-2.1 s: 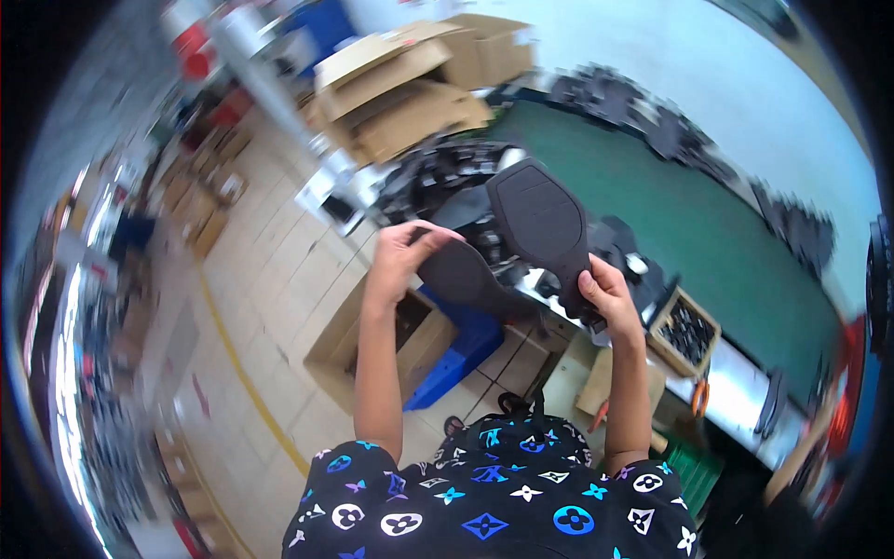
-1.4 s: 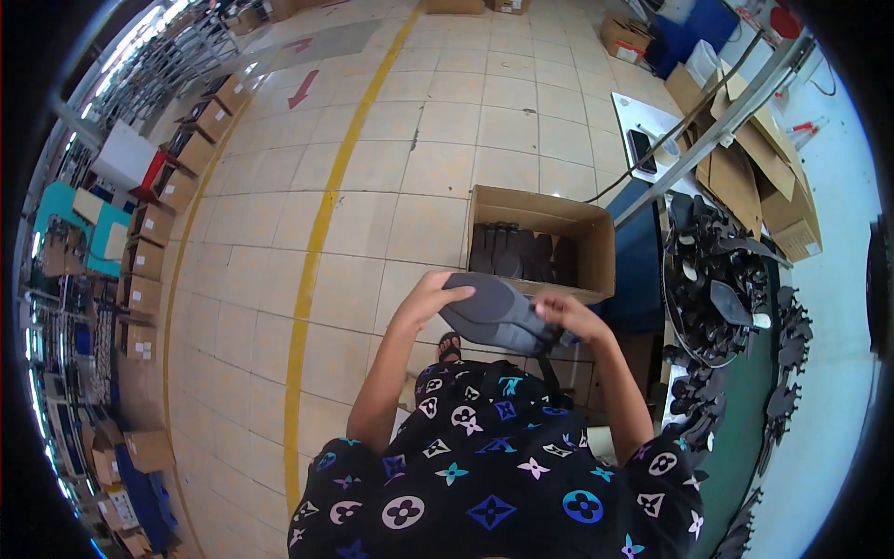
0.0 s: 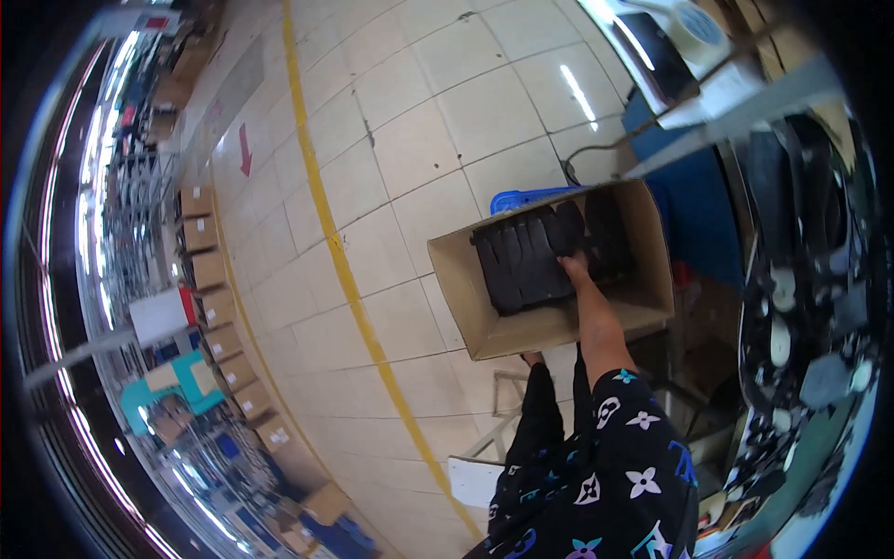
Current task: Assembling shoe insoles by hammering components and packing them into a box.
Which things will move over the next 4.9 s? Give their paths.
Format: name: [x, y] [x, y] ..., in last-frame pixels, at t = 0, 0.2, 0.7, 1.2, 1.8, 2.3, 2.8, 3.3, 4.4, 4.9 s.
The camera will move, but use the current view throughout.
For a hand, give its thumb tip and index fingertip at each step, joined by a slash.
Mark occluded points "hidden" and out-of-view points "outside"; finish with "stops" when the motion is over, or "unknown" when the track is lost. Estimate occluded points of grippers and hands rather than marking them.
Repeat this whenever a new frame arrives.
dark shoe sole with white heel patch: hidden hidden hidden [785, 425] [786, 478] [762, 486] stops
dark heeled shoe sole: hidden hidden hidden hidden [799, 400] [806, 395] [787, 484] [535, 489] [516, 449] [548, 421]
dark heeled shoe sole: hidden hidden hidden hidden hidden hidden [779, 496] [550, 502] [565, 460] [579, 374]
left hand: [483, 482]/[491, 481] [455, 445]/[463, 444] [455, 341]/[455, 344] [736, 440]/[734, 431] [766, 425]/[765, 409] [783, 419]/[793, 403] [733, 485]/[740, 478] [538, 496]/[546, 480] [465, 414]/[511, 388] [495, 382]/[505, 373]
right hand: [554, 255]/[569, 245] [556, 260]/[572, 243] [707, 440]/[687, 441] [778, 433]/[785, 432] [757, 491]/[757, 489] [739, 507]/[736, 505] [739, 512]/[745, 517] [551, 508]/[556, 505] [544, 453]/[556, 435] [584, 396]/[592, 381]

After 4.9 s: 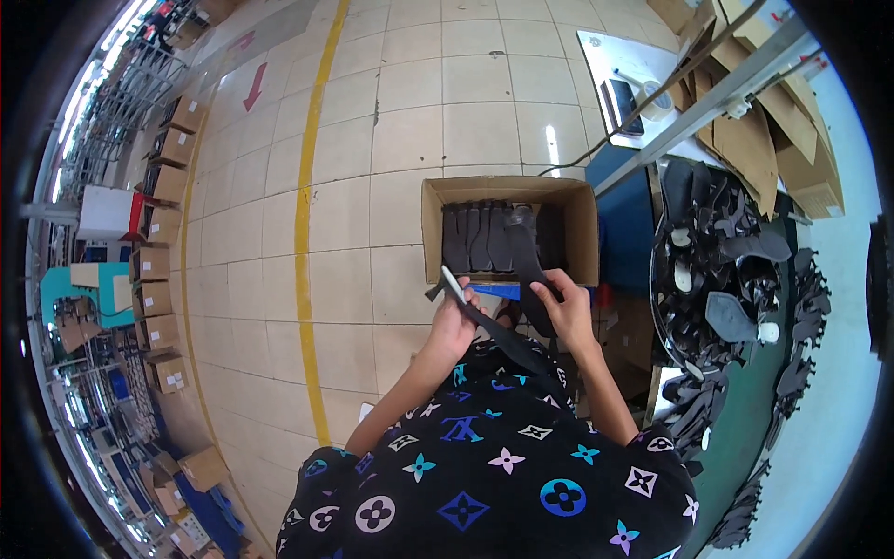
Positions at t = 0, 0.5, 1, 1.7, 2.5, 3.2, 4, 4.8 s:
dark heeled shoe sole: [492, 328] [505, 310] [527, 253] [538, 238] hidden hidden hidden hidden
dark heeled shoe sole: [529, 273] [514, 283] [535, 249] [548, 235] hidden hidden hidden hidden
dark heeled shoe sole: hidden hidden hidden hidden hidden [703, 387] [678, 410] [461, 431]
dark heeled shoe sole: hidden hidden hidden hidden [689, 415] [678, 440] [712, 470] [487, 442]
left hand: [455, 282]/[464, 278] [463, 274]/[469, 273] [402, 368]/[409, 371] [393, 404]/[394, 406] [635, 386]/[637, 379] [686, 372]/[688, 363] [605, 446]/[619, 439] [463, 412]/[473, 381]
right hand: [533, 288]/[538, 281] [514, 305]/[517, 290] [528, 244]/[534, 245] [526, 240]/[539, 235] [662, 426]/[672, 430] [705, 443]/[704, 437] [713, 477]/[714, 463] [460, 398]/[483, 383]

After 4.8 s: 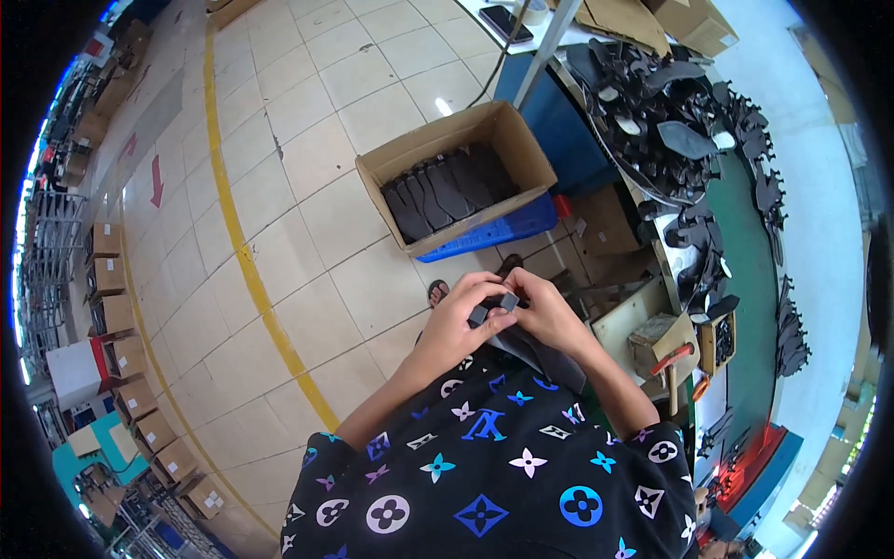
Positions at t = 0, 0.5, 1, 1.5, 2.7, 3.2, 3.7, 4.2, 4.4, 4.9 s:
dark heeled shoe sole: [520, 347] [519, 275] [493, 201] [484, 180] hidden hidden hidden hidden hidden hidden
dark heeled shoe sole: [548, 349] [534, 266] [500, 196] [491, 176] hidden hidden hidden hidden hidden hidden
stack of cardboard sheets: [622, 20] [622, 20] [622, 20] [622, 20] [622, 20] [624, 19] [620, 6] [584, 11] [583, 15] [596, 13]
left hand: [510, 324]/[503, 289] [481, 226]/[455, 198] [427, 399]/[423, 404] [451, 411]/[455, 419] [550, 20]/[545, 28] outside outside outside [541, 0]/[527, 1] [553, 13]/[551, 18]
right hand: [497, 319]/[510, 294] [526, 263]/[517, 259] [489, 185]/[497, 184] [480, 186]/[496, 179] [734, 191]/[723, 189] [655, 56]/[661, 63] [652, 35]/[636, 40] [630, 41]/[625, 43] [632, 45]/[626, 46] [646, 43]/[667, 38]

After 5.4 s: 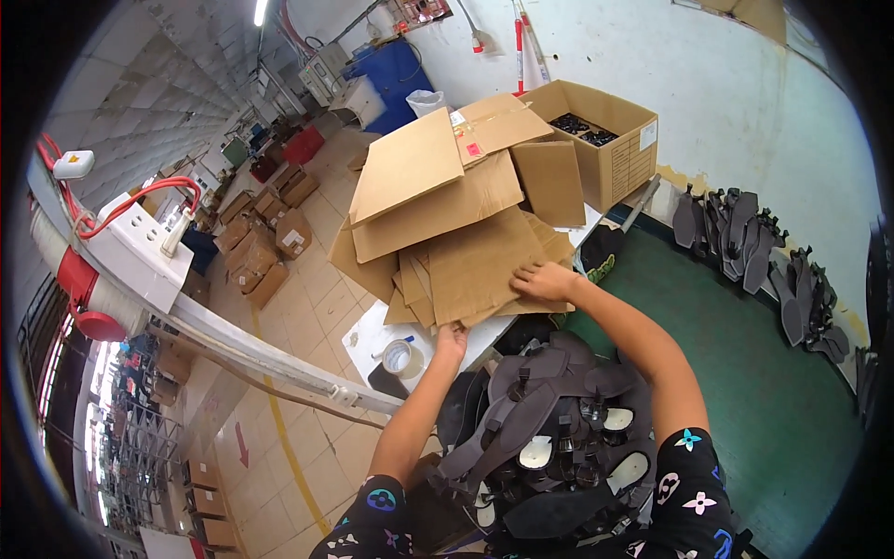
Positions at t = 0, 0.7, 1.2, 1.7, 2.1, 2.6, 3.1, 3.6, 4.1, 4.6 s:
stack of cardboard sheets: [482, 282] [485, 303] [488, 342] [563, 443] outside [607, 360] [539, 300] [507, 284] stops
light cardboard sheet: hidden [476, 303] [472, 326] [523, 349] [630, 416] [569, 236] [534, 261] [498, 271] [449, 511] [441, 500]
left hand: [447, 312]/[450, 309] [430, 337]/[432, 336] [413, 377]/[415, 372] [410, 433]/[431, 421] outside/[505, 536] [456, 340]/[469, 330] [451, 288]/[448, 283] [386, 303]/[401, 290] outside outside/[406, 556]
right hand: [528, 291]/[513, 277] [484, 224]/[475, 201] [500, 194]/[485, 181] [601, 212]/[595, 194] [796, 263]/[794, 254] [841, 368]/[840, 366] [795, 455]/[791, 446] [739, 499]/[744, 482] outside outside

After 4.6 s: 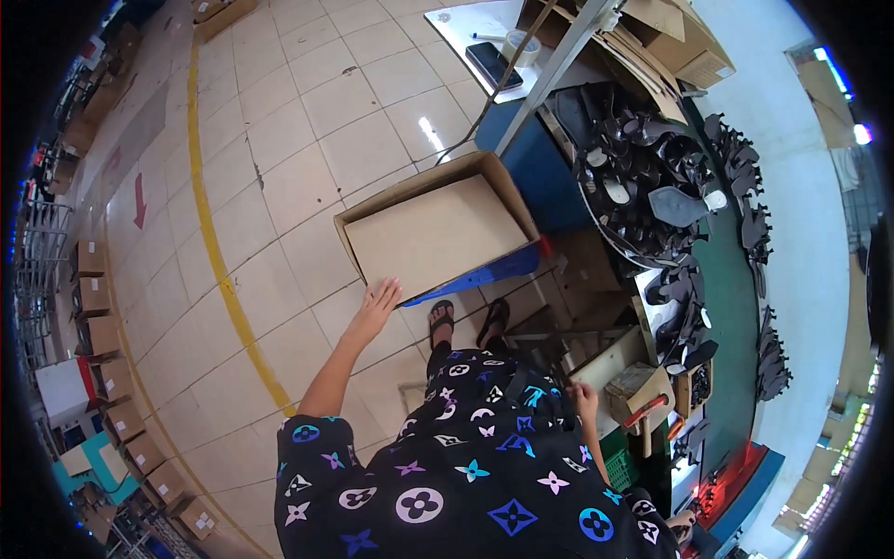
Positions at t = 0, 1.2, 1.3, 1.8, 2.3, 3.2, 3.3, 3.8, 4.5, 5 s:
dark heeled shoe sole: hidden [688, 333] [684, 326] [697, 364] [691, 356] [732, 308] [704, 285] [548, 252] [396, 257] [405, 246]
dark heeled shoe sole: hidden [675, 289] [675, 289] [677, 291] [671, 302] [649, 282] [652, 278] [521, 261] [392, 269] [398, 249]
left hand: [384, 310]/[399, 289] [556, 314]/[550, 308] [607, 310]/[602, 306] [642, 299]/[640, 285] [657, 310]/[639, 301] [640, 290]/[643, 287] [642, 286]/[646, 285] [527, 273]/[532, 268] [366, 409]/[374, 404] [373, 400]/[368, 407]
right hand: [574, 384]/[569, 383] [663, 350]/[666, 357] [660, 344]/[665, 348] [693, 383]/[703, 374] [696, 362]/[705, 361] [696, 351]/[702, 346] [665, 346]/[672, 337] [549, 277]/[539, 271] [402, 264]/[399, 264] [427, 268]/[424, 269]

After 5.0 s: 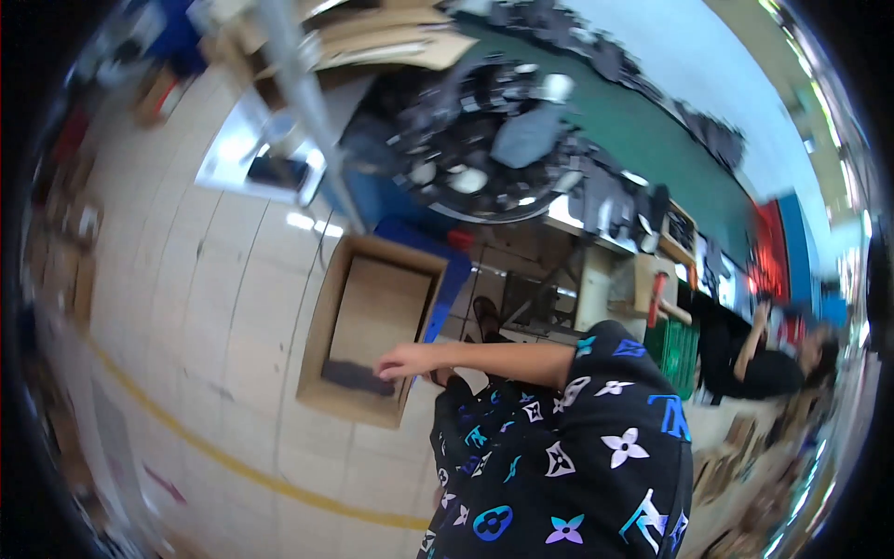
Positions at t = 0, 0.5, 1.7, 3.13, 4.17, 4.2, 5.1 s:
dark shoe sole with white heel patch: [649, 208] [649, 208] [649, 208] [637, 199] [696, 233] [698, 238] [704, 263]
dark heeled shoe sole: hidden [592, 199] [646, 202] [614, 220] hidden hidden hidden
dark heeled shoe sole: hidden [570, 191] [588, 187] [585, 208] [604, 204] [608, 205] [704, 295]
left hand: [450, 475]/[452, 479] [533, 277]/[529, 276] [595, 204]/[584, 189] [585, 224]/[583, 214] [607, 212]/[599, 207] [611, 211]/[603, 209] [663, 217]/[647, 205]
right hand: [386, 369]/[386, 368] [581, 240]/[589, 234] [650, 235]/[649, 226] [624, 219]/[625, 221] [707, 218]/[711, 209] [711, 218]/[714, 207] [724, 264]/[725, 256]

